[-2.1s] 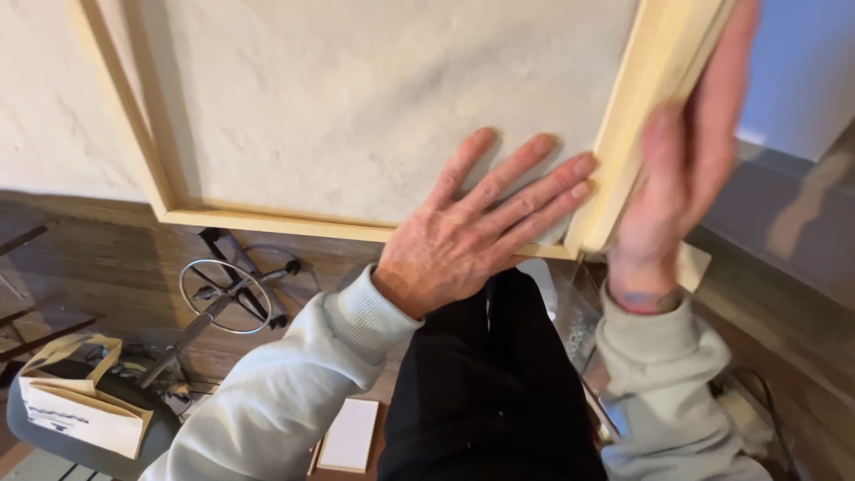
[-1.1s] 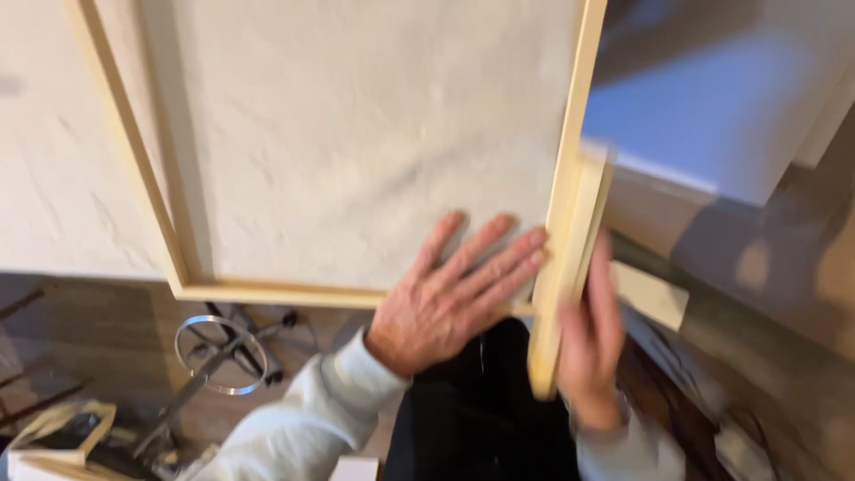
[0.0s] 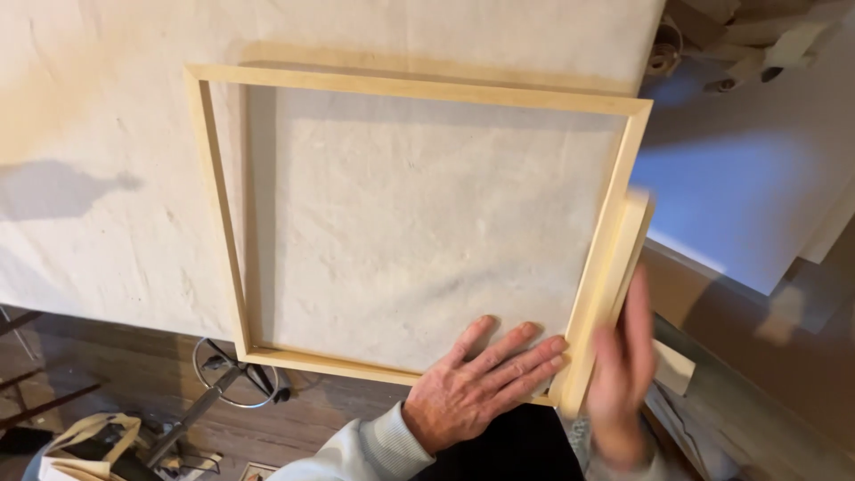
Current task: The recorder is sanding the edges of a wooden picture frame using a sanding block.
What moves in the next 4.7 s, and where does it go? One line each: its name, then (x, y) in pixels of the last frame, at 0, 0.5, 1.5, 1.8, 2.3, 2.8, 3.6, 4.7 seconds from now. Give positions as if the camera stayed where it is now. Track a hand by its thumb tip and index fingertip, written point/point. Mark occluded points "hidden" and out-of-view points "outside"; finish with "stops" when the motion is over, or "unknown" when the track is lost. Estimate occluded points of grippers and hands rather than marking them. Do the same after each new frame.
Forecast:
square wooden picture frame: (412, 234) (398, 224) (400, 238) (402, 252) (401, 260) (397, 251) (399, 259) (401, 248)
long wooden sanding block: (605, 301) (626, 223) (641, 107) (617, 319) (632, 211) (645, 127) (622, 205) (640, 144)
left hand: (515, 394)/(556, 349) (517, 390)/(556, 345) (523, 413)/(557, 340) (522, 413)/(550, 344) (509, 418)/(558, 343) (513, 411)/(566, 337) (510, 408)/(564, 335) (516, 419)/(571, 340)
right hand: (605, 302)/(637, 248) (620, 243)/(657, 182) (631, 184)/(675, 110) (615, 327)/(629, 268) (630, 220)/(662, 155) (639, 188)/(670, 129) (614, 210)/(661, 138) (631, 193)/(670, 128)

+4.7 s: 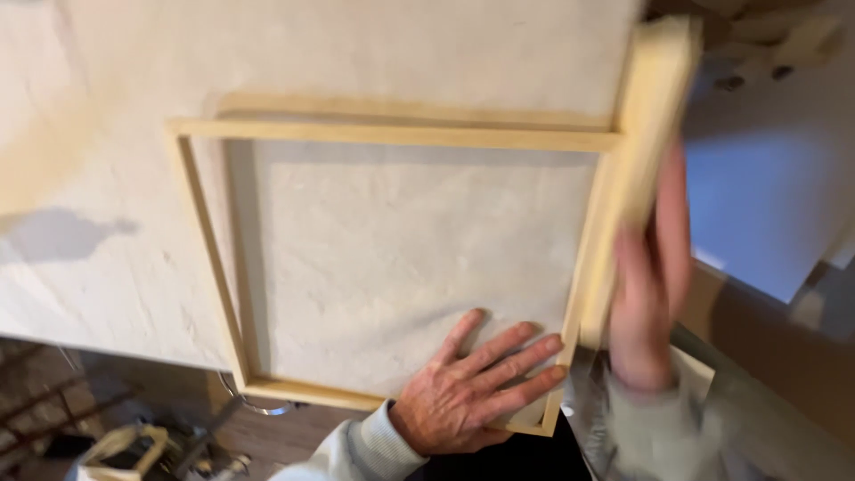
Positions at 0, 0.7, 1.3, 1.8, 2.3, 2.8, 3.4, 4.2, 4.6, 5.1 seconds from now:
square wooden picture frame: (394, 274) (397, 275) (409, 275) (403, 277) (404, 276) (413, 246) (408, 250) (398, 283) (399, 263) (403, 258)
long wooden sanding block: (632, 180) (619, 228) (614, 336) (600, 338) (591, 319) (568, 379) (585, 298) (593, 321) (603, 328) (643, 228)
left hand: (507, 448)/(561, 376) (517, 446)/(545, 373) (526, 444)/(545, 368) (522, 444)/(539, 370) (524, 442)/(545, 368) (525, 431)/(548, 355) (512, 425)/(553, 354) (504, 425)/(556, 358) (507, 437)/(558, 361) (513, 441)/(556, 362)
right hand: (621, 233)/(665, 163) (612, 281)/(653, 208) (600, 362)/(634, 307) (591, 366)/(624, 318) (587, 355)/(621, 309) (570, 403)/(592, 364) (573, 347)/(607, 300) (587, 367)/(627, 319) (592, 375)/(630, 325) (636, 258)/(681, 202)

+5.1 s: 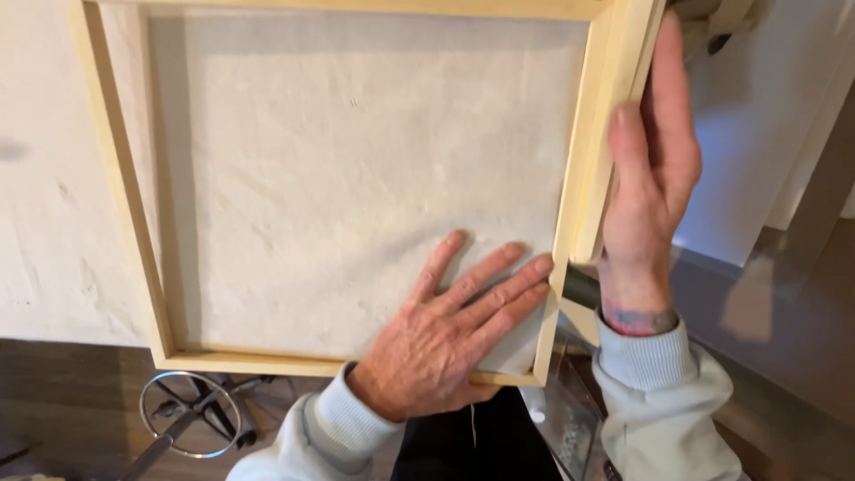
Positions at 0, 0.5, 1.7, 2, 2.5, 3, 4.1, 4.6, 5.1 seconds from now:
square wooden picture frame: (354, 184) (349, 190) (326, 184) (337, 191) (332, 184) (329, 184) (335, 183) (333, 184) (327, 175)
long wooden sanding block: (617, 107) (605, 104) (584, 161) (572, 203) (577, 202) (547, 320) (560, 294) (541, 353) (659, 146)
left hand: (501, 400)/(542, 279) (497, 393)/(542, 273) (494, 387)/(536, 267) (498, 385)/(532, 271) (483, 387)/(524, 268) (489, 383)/(525, 267) (484, 393)/(525, 270) (487, 393)/(521, 277) (483, 396)/(520, 269)
right hand: (615, 139)/(653, 70) (597, 134)/(652, 48) (564, 216)/(606, 131) (556, 232)/(586, 165) (575, 227)/(610, 163) (534, 331)/(557, 276) (554, 296)/(589, 234) (528, 383)/(545, 331) (692, 112)/(692, 108)

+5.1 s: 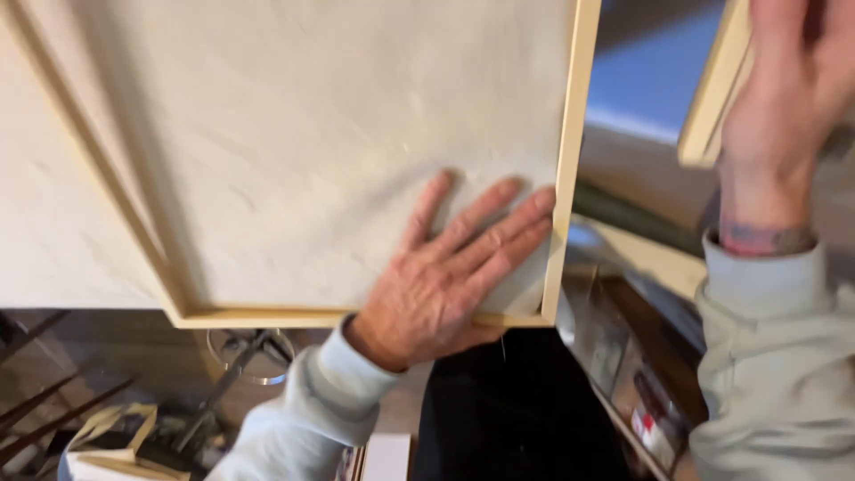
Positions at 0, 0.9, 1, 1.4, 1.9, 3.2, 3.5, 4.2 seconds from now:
square wooden picture frame: (334, 127) (378, 115) (378, 115) (378, 115) (378, 115) (378, 115) (378, 115) (338, 121)
long wooden sanding block: (721, 73) (643, 318) (644, 320) (659, 343) (663, 337) (660, 345) (654, 326) (633, 45)
left hand: (509, 355)/(550, 224) (560, 351)/(609, 281) (560, 349)/(596, 270) outside (579, 279)/(561, 155) (607, 121)/outside outside (546, 336)/(576, 197)
right hand: (769, 26)/(768, 22) (654, 329)/(668, 293) (651, 332)/(667, 295) (657, 345)/(675, 311) (664, 344)/(684, 308) (659, 352)/(679, 317) (660, 339)/(679, 301) (626, 103)/outside

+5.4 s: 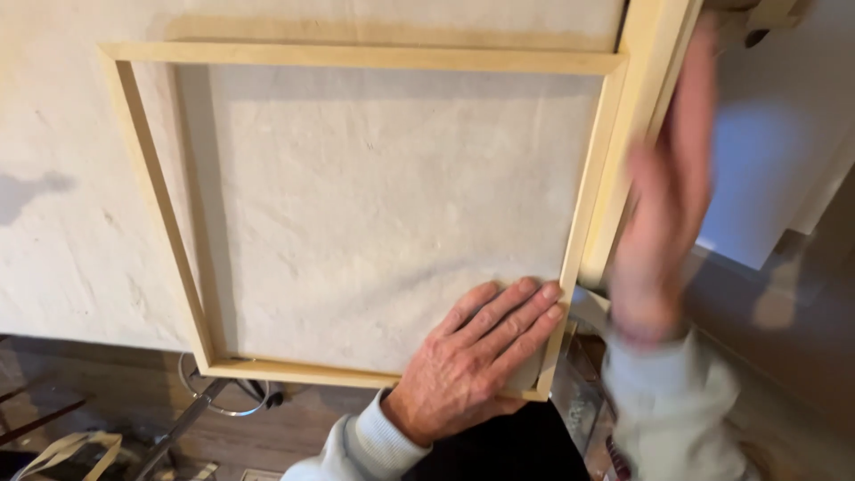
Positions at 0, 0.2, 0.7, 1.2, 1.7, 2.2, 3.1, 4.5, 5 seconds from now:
square wooden picture frame: (374, 218) (387, 226) (369, 218) (373, 223) (370, 259) (354, 266) (362, 268) (388, 249) (391, 259)
long wooden sanding block: (633, 127) (628, 192) (622, 134) (583, 231) (582, 299) (562, 318) (588, 287) (599, 336) (605, 395)
left hand: (520, 418)/(555, 314) (525, 411)/(554, 305) (526, 410)/(551, 310) (514, 406)/(543, 299) (518, 396)/(539, 310) (522, 419)/(530, 307) (520, 413)/(536, 313) (540, 398)/(532, 292) (522, 387)/(550, 334)
right hand: (640, 143)/(694, 51) (618, 235)/(661, 167) (628, 128)/(674, 55) (580, 249)/(614, 199) (574, 321)/(611, 275) (555, 358)/(587, 317) (598, 309)/(634, 254) (604, 343)/(622, 308) (592, 441)/(612, 410)

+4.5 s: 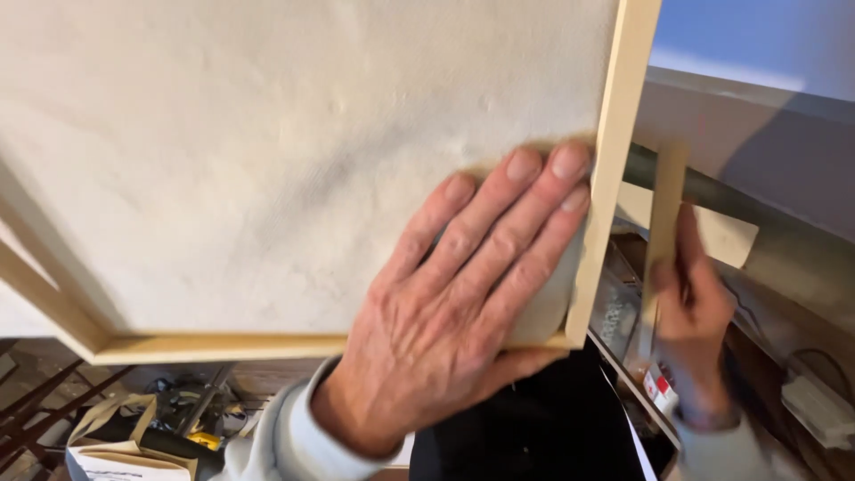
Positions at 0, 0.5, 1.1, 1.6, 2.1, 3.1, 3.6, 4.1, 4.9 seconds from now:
square wooden picture frame: (294, 140) (315, 161) (311, 3) (311, 3) (311, 3) (311, 3) (311, 3) (345, 126) outside
long wooden sanding block: (661, 247) (663, 319) (701, 323) (746, 352) (739, 349) (731, 344) (745, 336) (800, 331) (752, 312)
left hand: (598, 361)/(573, 188) (564, 342)/(608, 256) (684, 125)/outside (731, 190)/outside outside/(614, 474) unknown
right hand: (668, 256)/(696, 205) (648, 376)/(673, 337) (702, 337)/(725, 294) (745, 360)/(782, 313) (731, 357)/(770, 310) (726, 356)/(765, 311) (743, 347)/(782, 295) (804, 339)/(842, 275) (750, 329)/(795, 271)

